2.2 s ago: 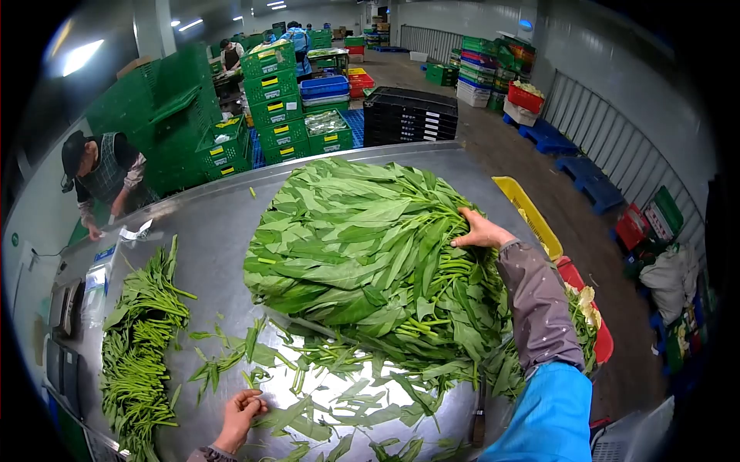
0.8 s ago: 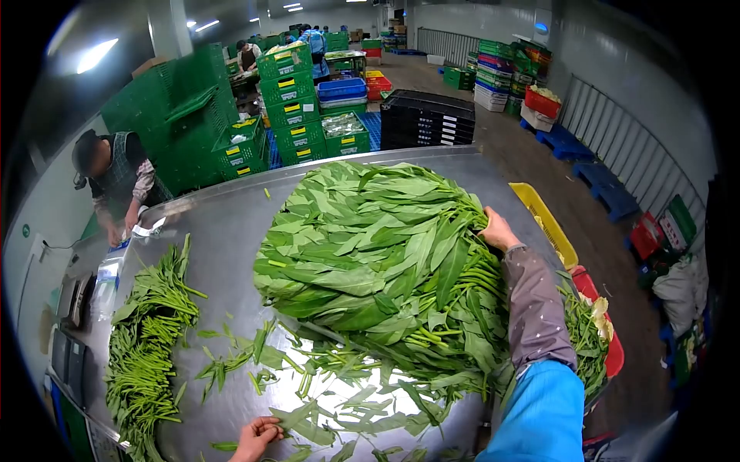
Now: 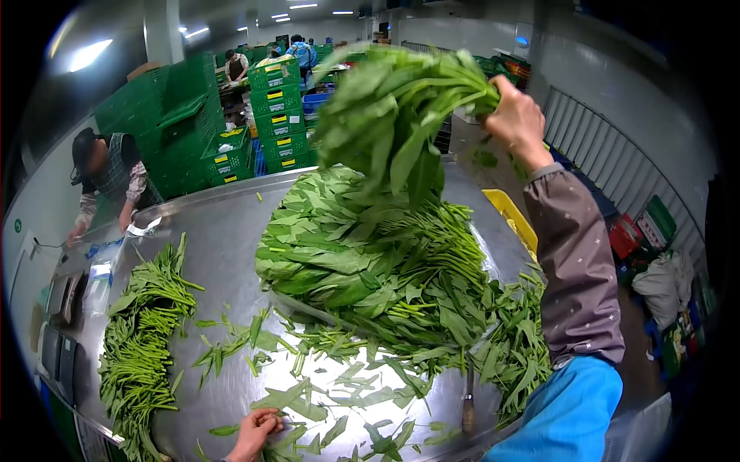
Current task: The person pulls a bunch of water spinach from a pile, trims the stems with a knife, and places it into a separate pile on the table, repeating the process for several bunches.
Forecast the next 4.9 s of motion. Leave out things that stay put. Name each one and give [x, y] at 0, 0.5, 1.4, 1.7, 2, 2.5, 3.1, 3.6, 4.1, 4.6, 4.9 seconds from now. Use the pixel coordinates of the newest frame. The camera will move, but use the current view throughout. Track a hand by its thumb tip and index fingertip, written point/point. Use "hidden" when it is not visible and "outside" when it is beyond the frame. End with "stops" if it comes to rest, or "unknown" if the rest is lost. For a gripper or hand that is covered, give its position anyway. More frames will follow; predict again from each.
bunch of water spinach: [410, 104] [291, 320] [318, 399] [312, 420] [309, 421] [297, 427] [297, 426] [309, 410] [323, 402] [311, 399] [269, 405]
wooden-handled knife: [468, 396] [468, 396] [468, 396] [465, 398] [399, 428] [414, 402] [387, 391] [410, 397] stops
left hand: [273, 418]/[276, 412] [306, 435]/[309, 422] [352, 434]/[376, 423] [339, 421]/[339, 398] [340, 421]/[341, 406] [332, 420]/[327, 403] [328, 417]/[325, 394] [328, 357]/[318, 340] [314, 430]/[306, 396] [327, 431]/[316, 404] [245, 418]/[250, 389]
right hand: [487, 108]/[492, 89] [318, 367]/[309, 376] [381, 439]/[369, 425] [462, 406]/[470, 399] [399, 430]/[398, 420] [411, 413]/[415, 402] [388, 398]/[391, 391] [308, 427]/[311, 394] [330, 397]/[323, 394] [346, 392]/[329, 382] [372, 397]/[366, 387]

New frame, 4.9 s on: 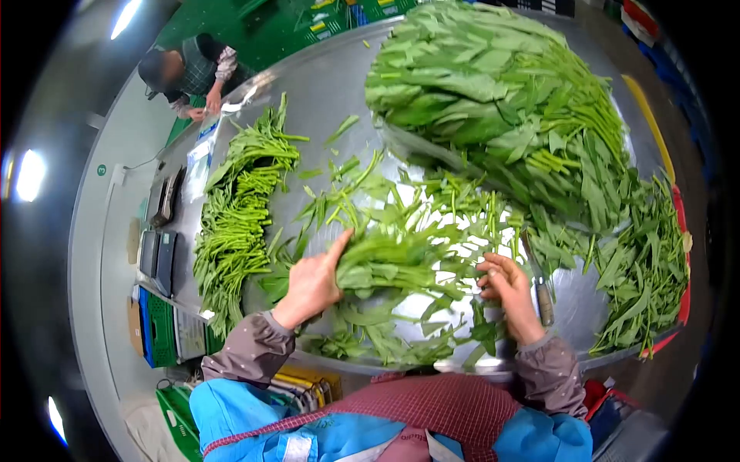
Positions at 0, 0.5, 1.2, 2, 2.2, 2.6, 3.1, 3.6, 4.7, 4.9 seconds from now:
bunch of water spinach: [370, 263] [367, 267] [398, 291] [405, 312] [396, 314] [394, 321] [406, 307] [401, 296] [391, 290] [399, 295]
left hand: [339, 279]/[350, 242] [327, 279]/[356, 252] [351, 299]/[388, 270] [366, 314]/[411, 295] [364, 315]/[415, 302] [354, 322]/[401, 310] [351, 308]/[390, 280] [343, 309]/[374, 266] [358, 329]/[362, 267] [366, 336]/[372, 277]
right hand: [492, 268]/[487, 254] [492, 274]/[486, 264] [473, 281]/[474, 270] [462, 259]/[462, 241] [444, 273]/[446, 264] [543, 246]/[543, 232] [550, 244]/[552, 252] [530, 267]/[524, 241] [485, 278]/[480, 264] [442, 302]/[436, 289]

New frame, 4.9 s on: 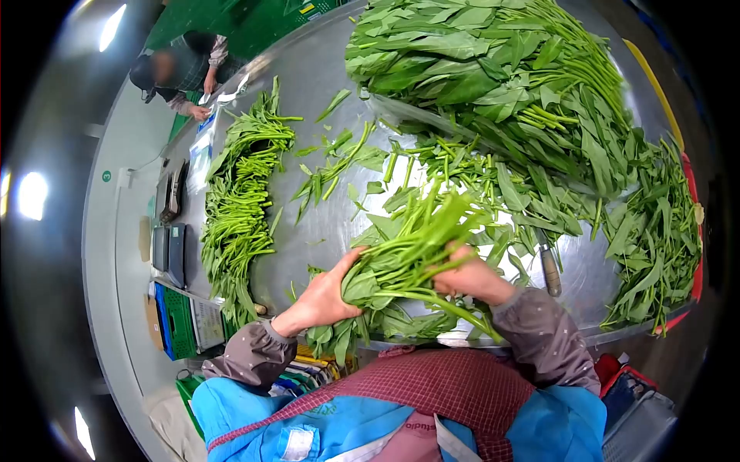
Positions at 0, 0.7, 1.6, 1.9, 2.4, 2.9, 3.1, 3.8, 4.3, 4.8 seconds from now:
bunch of water spinach: [391, 266] [374, 293] [386, 313] [390, 310] [390, 317] [394, 346] [391, 345] [399, 345] [398, 340] [405, 335]
left hand: [360, 309]/[363, 248] [356, 347]/[372, 301] [362, 356]/[388, 328] [359, 358]/[381, 326] [363, 364]/[386, 332] [371, 377]/[401, 320] [373, 376]/[402, 313] [373, 378]/[408, 323] [366, 379]/[414, 335] [369, 377]/[411, 333]
right hand: [434, 271]/[430, 258] [430, 243]/[437, 203] [419, 291]/[416, 285] [566, 189]/[549, 181] [534, 199]/[533, 186] [448, 327]/[451, 313] [457, 310]/[457, 300] [447, 320]/[451, 314] [465, 282]/[474, 272] [524, 251]/[528, 249]

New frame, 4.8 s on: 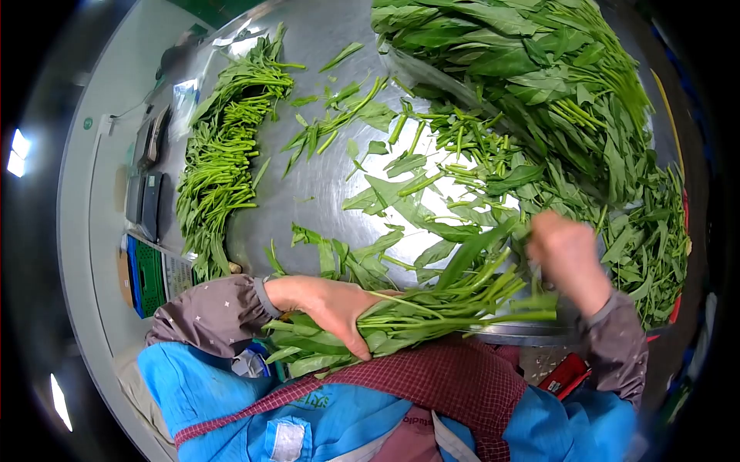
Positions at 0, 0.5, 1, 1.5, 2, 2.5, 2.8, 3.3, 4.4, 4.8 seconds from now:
bunch of water spinach: [405, 314] [361, 248] [361, 257] [364, 253] [353, 261] [357, 265] [331, 258] [324, 252] [426, 223] [419, 226]
left hand: [363, 359]/[410, 313] [317, 309]/[348, 279] [317, 314]/[354, 281] [313, 307]/[356, 276] [305, 306]/[354, 277] [297, 305]/[350, 279] [282, 305]/[334, 283] [281, 307]/[313, 304] [267, 157]/[259, 130] [422, 307]/[434, 306]
right hand: [538, 241]/[543, 240] [502, 239]/[503, 220] [449, 252]/[445, 252] [432, 248]/[421, 243] [460, 212]/[440, 198] [448, 241]/[433, 224] [540, 181]/[527, 203] [557, 175]/[545, 171] [451, 303]/[454, 276] [443, 316]/[442, 300]

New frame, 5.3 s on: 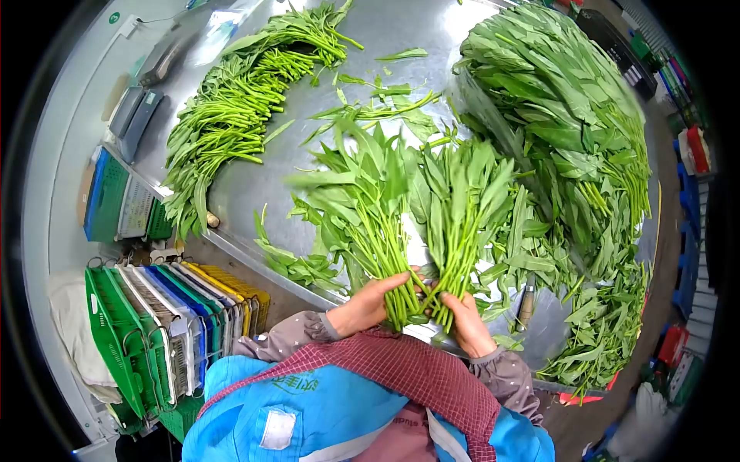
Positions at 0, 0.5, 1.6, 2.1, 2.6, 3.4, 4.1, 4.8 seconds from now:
bunch of water spinach: [410, 225] [419, 225] [409, 207] [436, 212] [416, 214] [416, 212] [399, 212] [413, 205]
left hand: [404, 274]/[418, 272] [411, 272]/[415, 263] [416, 272]/[413, 257] [394, 299]/[393, 280] [428, 301]/[429, 283] [428, 278]/[426, 265] [405, 272]/[413, 269] [418, 286]/[423, 271]
right hand: [442, 294]/[431, 286] [447, 285]/[440, 279] [438, 283]/[447, 271] [469, 249]/[473, 241] [439, 275]/[444, 265] [433, 284]/[436, 277] [430, 283]/[427, 276] [422, 287]/[437, 257]

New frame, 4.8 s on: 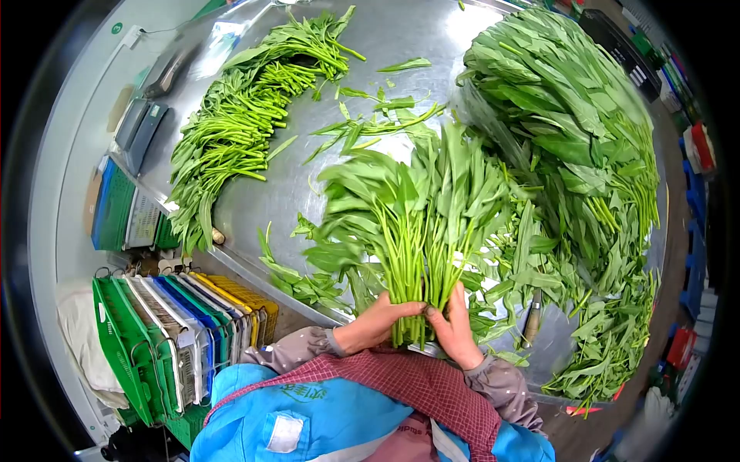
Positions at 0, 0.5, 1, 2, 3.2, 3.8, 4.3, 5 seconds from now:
bunch of water spinach: [416, 225] [415, 236] [466, 248] [441, 246] [437, 235] [433, 228] [444, 151] [294, 43]
left hand: [421, 307]/[427, 292] [429, 308]/[440, 281] [421, 322]/[419, 285] [436, 320]/[444, 314] [436, 316]/[439, 305] [441, 318]/[441, 298] [345, 172]/[351, 142] [306, 75]/[297, 52]
right hand: [426, 308]/[441, 277] [425, 335]/[437, 287] [437, 294]/[421, 288] [447, 291]/[427, 299] [521, 305]/[522, 304] [430, 293]/[440, 293] [442, 340]/[440, 336] [468, 310]/[467, 306]

